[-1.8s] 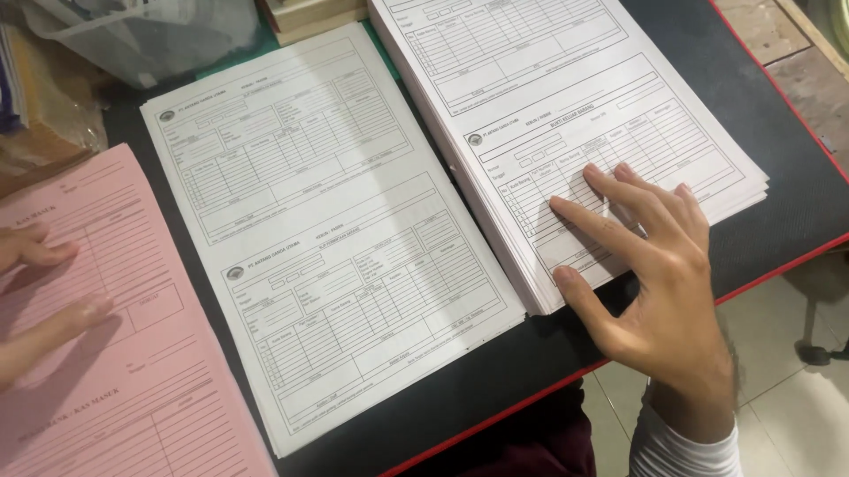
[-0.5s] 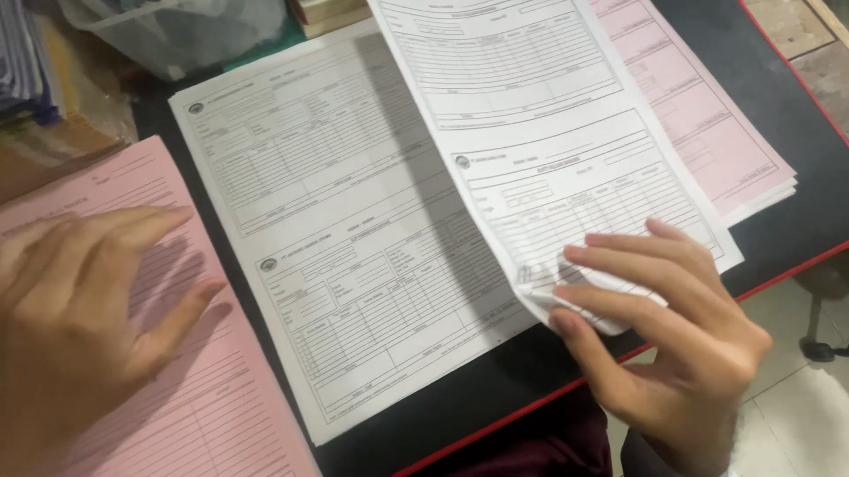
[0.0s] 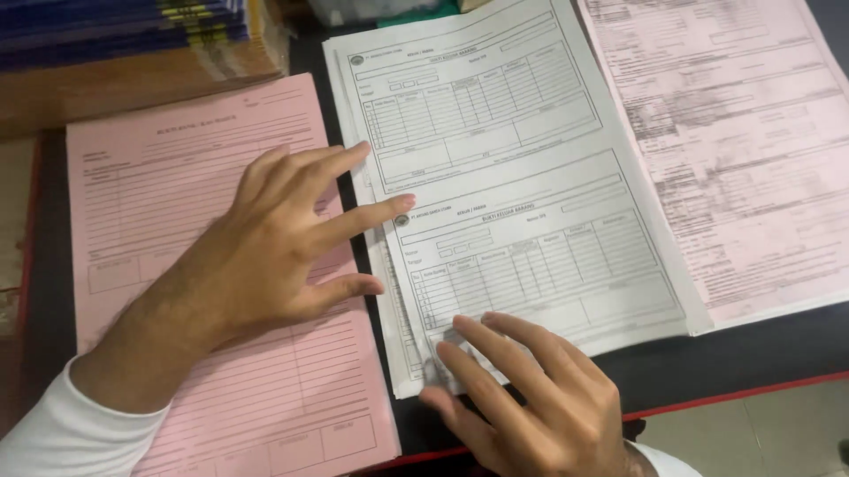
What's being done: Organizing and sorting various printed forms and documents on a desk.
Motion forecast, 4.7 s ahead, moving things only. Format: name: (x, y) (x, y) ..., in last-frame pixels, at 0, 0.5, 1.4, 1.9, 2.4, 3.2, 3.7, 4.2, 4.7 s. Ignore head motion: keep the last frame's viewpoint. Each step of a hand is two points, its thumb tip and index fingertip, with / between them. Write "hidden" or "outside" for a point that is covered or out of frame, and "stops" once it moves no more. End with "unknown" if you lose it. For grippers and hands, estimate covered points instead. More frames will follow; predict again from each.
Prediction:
white form with round logo and tables: (511, 166) (478, 177) stops
pink form with black smudges: (723, 119) (723, 119) (723, 119) (723, 119) (723, 119) (723, 119) (723, 119) (723, 119) (746, 123)
left hand: (378, 293)/(403, 203) (392, 293)/(392, 197) (400, 289)/(388, 195) (415, 310)/(423, 223) (391, 279)/(420, 223) (369, 280)/(408, 225) (370, 278)/(408, 222) (380, 282)/(409, 222) (387, 286)/(408, 222)
right hand: (427, 386)/(447, 354) (442, 400)/(454, 298) (465, 345)/(494, 256) (463, 356)/(455, 274) (459, 476)/(437, 409) (704, 279)/(714, 212) (698, 274)/(711, 220) (680, 290)/(693, 223) (755, 267)/(772, 208)

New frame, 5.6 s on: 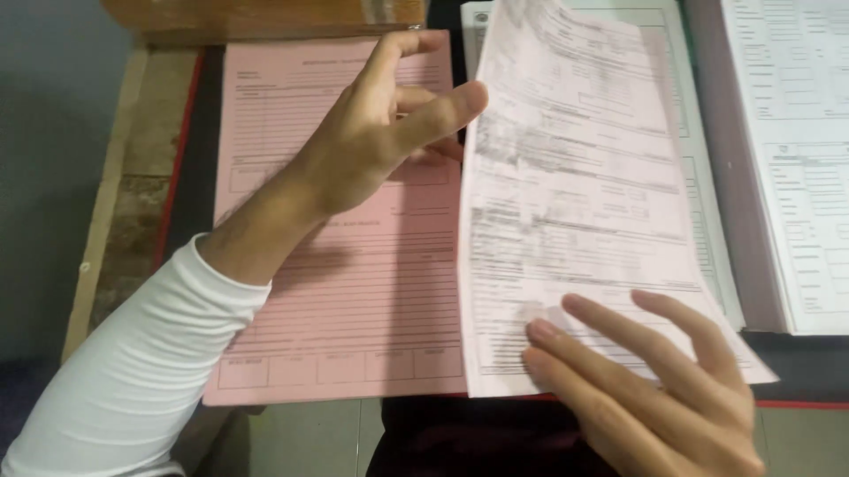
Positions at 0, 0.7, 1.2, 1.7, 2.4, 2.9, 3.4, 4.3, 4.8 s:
pink form with black smudges: (577, 205) (370, 208) (351, 199) (356, 197) (341, 202) (352, 186) stops
left hand: (474, 100)/(445, 39) (262, 113)/(228, 139) (275, 78)/(220, 63) (295, 80)/(234, 54) (387, 118)/(389, 66) (443, 134)/(442, 75) (437, 169)/(442, 76) (434, 166)/(445, 71) (421, 163)/(433, 71)
right hand: (556, 386)/(526, 358) (409, 355)/(414, 355) (402, 364)/(382, 356) (408, 365)/(385, 356) (388, 389)/(392, 353) (384, 388)/(394, 358) (391, 387)/(403, 348) (556, 343)/(553, 339) (800, 287)/(830, 271)

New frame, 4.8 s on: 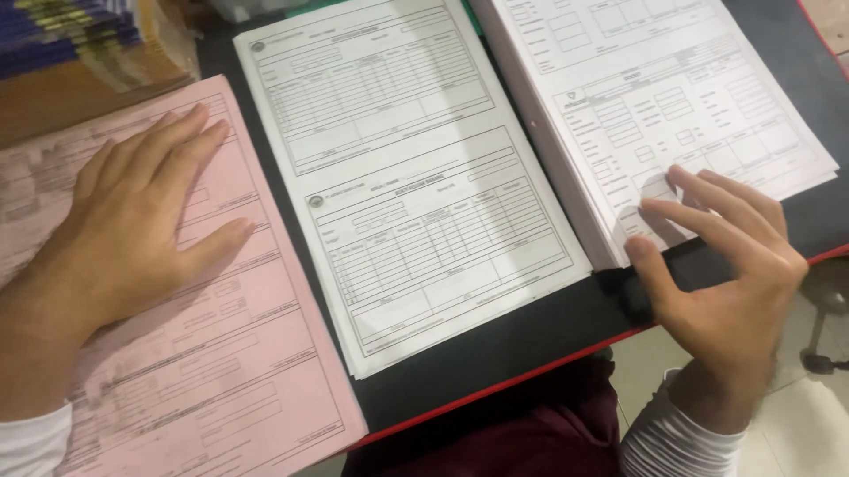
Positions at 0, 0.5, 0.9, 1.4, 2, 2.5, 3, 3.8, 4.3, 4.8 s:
white docket form with small boxes: (650, 66) (650, 66) (650, 66) (650, 66) (650, 66) (648, 61) (635, 55) (493, 155) (428, 170) (414, 162)
left hand: (245, 228)/(222, 125) (299, 296)/(312, 210) (411, 318)/(415, 204) (640, 236)/(638, 133) (638, 250)/(641, 137) (623, 218)/(626, 146) (571, 132)/(598, 151) (427, 308)/(448, 276) (400, 348)/(404, 226) (431, 407)/(458, 257)
right hand: (634, 226)/(650, 205) (616, 230)/(636, 203) (614, 234)/(644, 193) (703, 217)/(729, 184) (735, 225)/(779, 194) (726, 228)/(758, 188) (719, 229)/(741, 192) (631, 258)/(609, 286) (554, 275)/(539, 296) (549, 285)/(523, 290)

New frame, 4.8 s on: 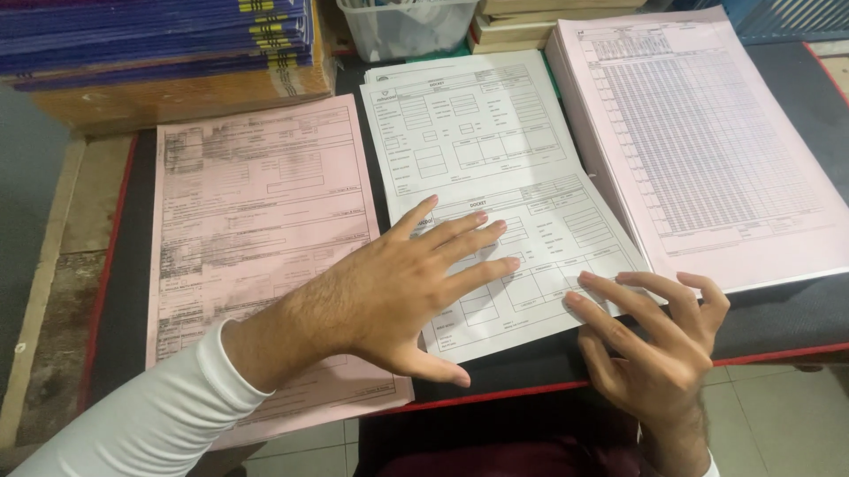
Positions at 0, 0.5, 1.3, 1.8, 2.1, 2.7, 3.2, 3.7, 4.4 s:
white docket form with small boxes: (484, 189) (480, 182) (475, 181) (515, 177) stops
pink form with dense grid: (690, 136) (690, 136) (690, 136) (690, 136) (690, 136) (690, 136) (690, 136) (725, 135) (703, 162)
left hand: (470, 389)/(517, 264) (454, 368)/(508, 270) (449, 356)/(495, 259) (455, 337)/(489, 259) (461, 314)/(488, 255) (488, 297)/(496, 213) (472, 298)/(480, 216) (475, 301)/(488, 218) (479, 279)/(483, 205)
right hand: (592, 305)/(568, 303) (589, 303)/(569, 298) (562, 312)/(554, 293) (510, 327)/(500, 273) (490, 313)/(485, 239) (658, 314)/(666, 289) (691, 254)/(701, 210) (719, 271)/(737, 229) (780, 286)/(721, 281)

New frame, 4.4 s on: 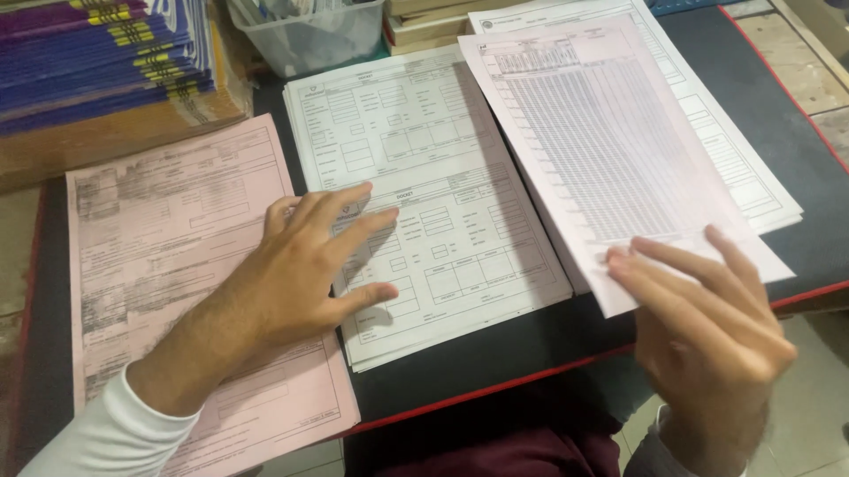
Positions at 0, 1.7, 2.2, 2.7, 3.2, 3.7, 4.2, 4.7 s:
pink form with dense grid: (604, 148) (257, 284) (259, 276) (244, 287) (233, 301) (213, 298) stops
left hand: (394, 293)/(394, 217) (112, 274)/(122, 204) (134, 213)/(117, 219) unknown
right hand: (660, 272)/(606, 274) (358, 407)/(332, 399) (350, 459)/(327, 397) (359, 424)/(331, 387) (351, 433)/(325, 394) (348, 439)/(328, 402) outside/(356, 452) (602, 254)/(606, 202)

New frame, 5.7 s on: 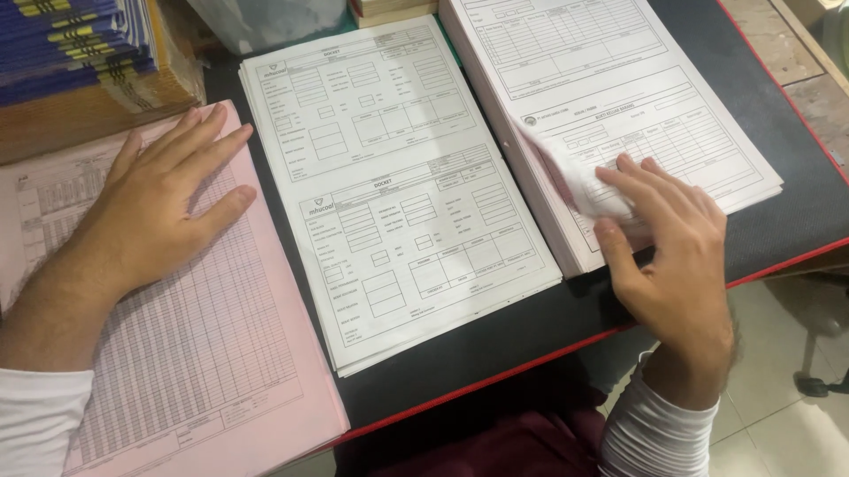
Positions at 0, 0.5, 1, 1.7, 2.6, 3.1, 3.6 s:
white form with round logo and tables: (604, 93) (573, 109) (601, 115) (622, 108) (356, 183) (364, 190) (373, 199)
pink form with printed sections: (557, 179) (583, 265) (563, 256) (555, 175) (563, 122) stops
left hand: (249, 191)/(250, 127) (250, 191)/(249, 129) (252, 190)/(252, 129) (263, 218)/(262, 131) (278, 259)/(339, 200) (287, 250)/(246, 133) (272, 222)/(301, 171)
right hand: (603, 223)/(597, 177) (663, 227)/(604, 211) (685, 253)/(630, 222) (638, 212)/(614, 224) (416, 326)/(385, 306) (429, 312)/(397, 305) (420, 338)/(398, 328)

